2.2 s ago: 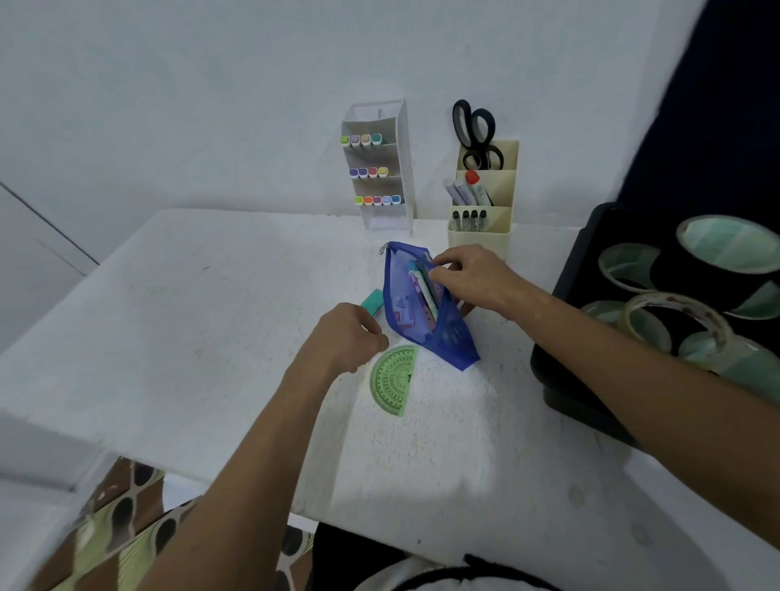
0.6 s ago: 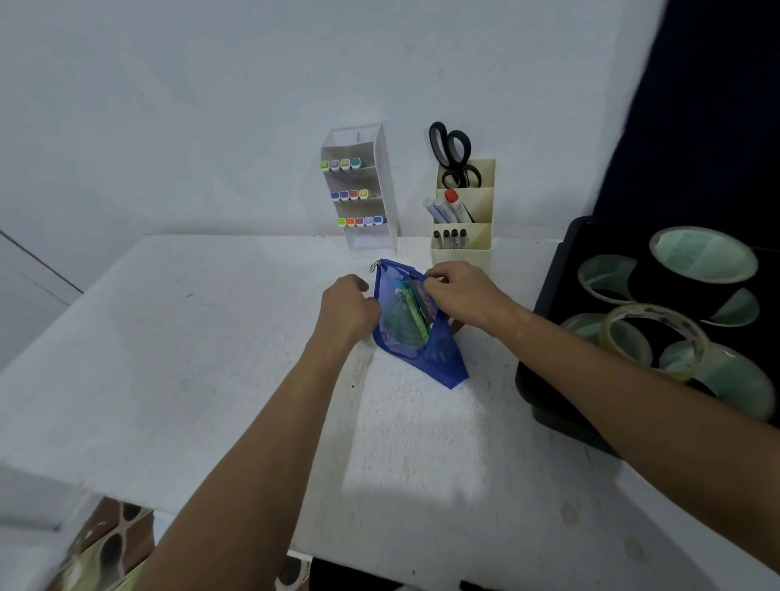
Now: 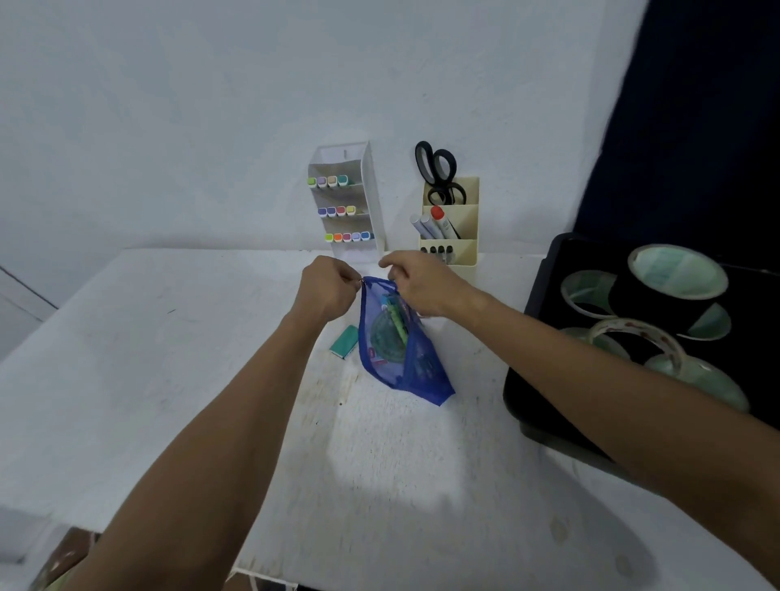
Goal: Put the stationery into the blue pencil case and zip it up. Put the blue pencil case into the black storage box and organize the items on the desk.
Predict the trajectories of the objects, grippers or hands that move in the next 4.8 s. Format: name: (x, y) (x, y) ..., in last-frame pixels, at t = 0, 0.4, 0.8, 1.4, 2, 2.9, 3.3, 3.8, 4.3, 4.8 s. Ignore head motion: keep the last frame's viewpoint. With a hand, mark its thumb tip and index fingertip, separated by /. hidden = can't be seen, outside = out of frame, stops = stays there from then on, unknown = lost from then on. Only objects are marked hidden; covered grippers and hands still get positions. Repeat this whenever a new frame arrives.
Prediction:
blue mesh pencil case: (402, 341) (400, 337) (402, 335) (375, 333) (293, 309) (751, 306) outside outside outside outside
left hand: (355, 280)/(355, 277) (333, 266)/(342, 270) (340, 256)/(344, 255) (346, 410)/(361, 406) (295, 307)/(317, 298) (713, 292)/(705, 271) outside outside outside (764, 276)/(768, 256)
right hand: (397, 269)/(383, 258) (364, 264)/(344, 261) (361, 255)/(357, 260) (372, 244)/(367, 242) (312, 295)/(329, 300) (721, 299)/(706, 279) outside outside outside outside

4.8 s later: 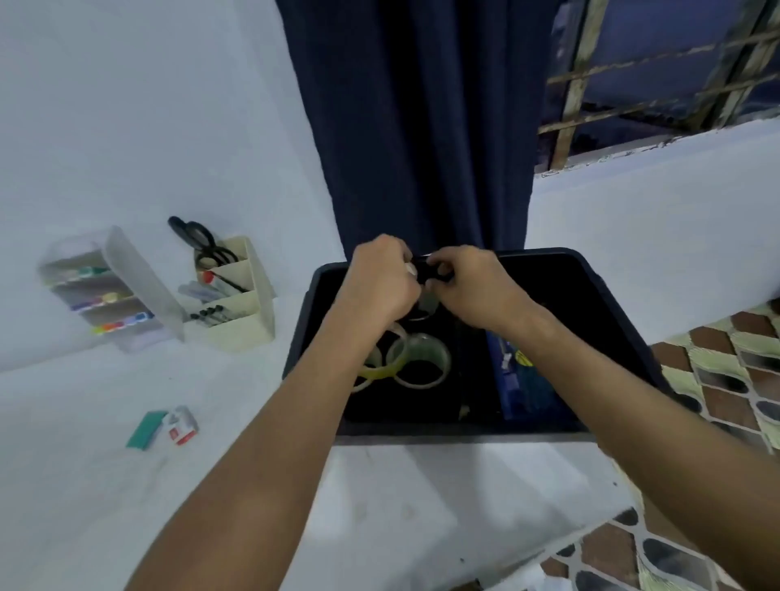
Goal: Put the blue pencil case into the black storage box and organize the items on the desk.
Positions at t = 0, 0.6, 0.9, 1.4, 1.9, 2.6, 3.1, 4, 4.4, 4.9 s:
small teal box: (146, 429) (146, 429) (156, 422) (127, 415) (127, 420) (143, 346) (135, 336) stops
small red and white box: (180, 425) (180, 425) (180, 424) (174, 408) (172, 405) (167, 341) (157, 334) (154, 332) (148, 334) (148, 334)
left hand: (404, 269)/(410, 255) (126, 431)/(134, 387) (144, 458)/(166, 409) (139, 431)/(127, 399) (128, 438)/(125, 398) (144, 355)/(143, 333) (130, 342)/(134, 334) (142, 357)/(143, 343) (67, 305)/(55, 295) (83, 307)/(88, 298)
right hand: (430, 283)/(429, 264) (160, 435)/(142, 394) (183, 444)/(180, 409) (164, 434)/(171, 392) (165, 422)/(173, 385) (170, 354)/(163, 330) (159, 336)/(160, 331) (161, 355)/(159, 335) (120, 284)/(123, 285) (231, 287)/(236, 287)

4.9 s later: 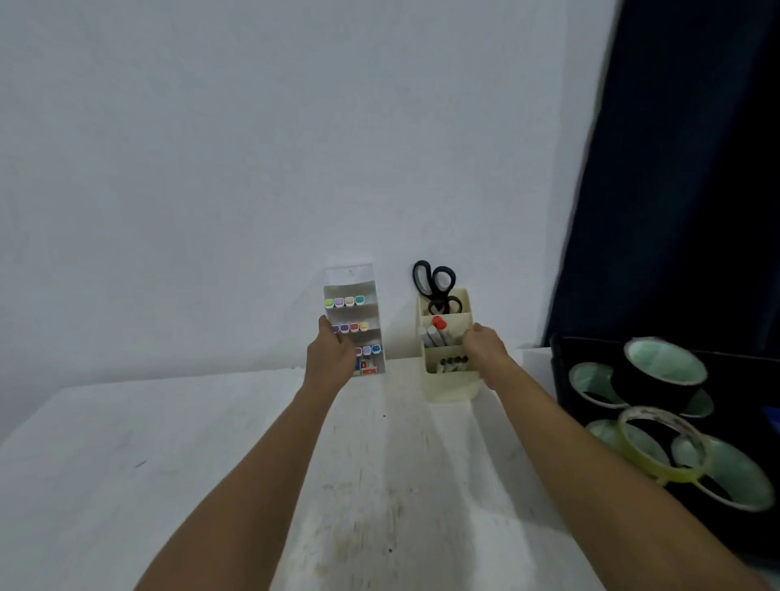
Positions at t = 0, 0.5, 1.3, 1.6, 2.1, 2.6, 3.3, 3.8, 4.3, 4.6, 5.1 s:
cream desk organizer with scissors and pens: (447, 345) (409, 347) stops
black storage box: (682, 433) (682, 433) (682, 433) (682, 433) (682, 433) (620, 432) (547, 392) (544, 375) (550, 370) (563, 371) (587, 374)
left hand: (344, 333)/(342, 325) (331, 330)/(334, 327) (367, 378)/(338, 359) (387, 366)/(375, 360) (626, 419)/(605, 388) (650, 468)/(599, 443) (537, 432)/(499, 411) (513, 402)/(485, 395) (516, 392)/(492, 394) (524, 390)/(502, 396) (371, 333)/(351, 312)
right hand: (466, 338)/(459, 338) (438, 346)/(420, 331) (448, 371)/(434, 365) (479, 346)/(474, 331) (763, 402)/(739, 374) outside (778, 415)/(763, 402) (729, 379)/(722, 384) (713, 366)/(712, 378) (713, 366)/(707, 373) (474, 328)/(473, 339)

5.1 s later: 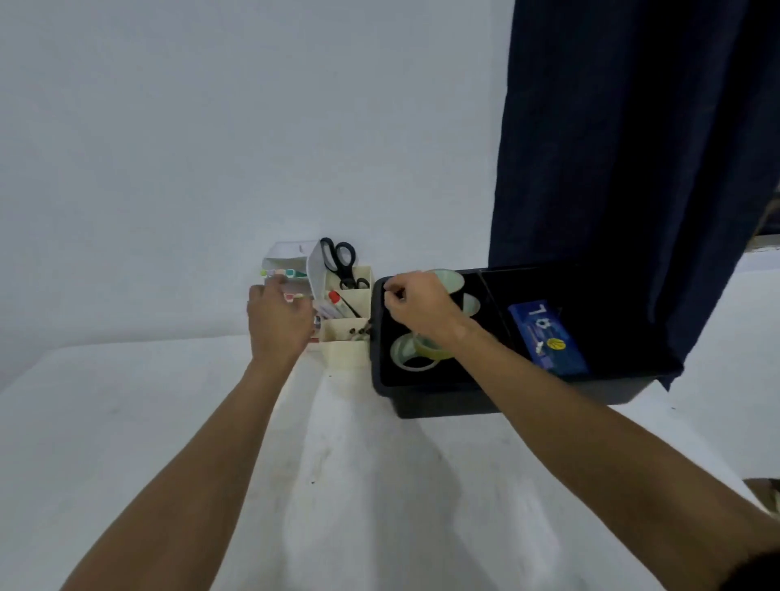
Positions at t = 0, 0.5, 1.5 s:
left hand: (301, 297)/(286, 280) (321, 293)/(279, 286) (294, 268)/(257, 221)
right hand: (393, 295)/(394, 305) (368, 295)/(377, 297) (385, 244)/(386, 228)

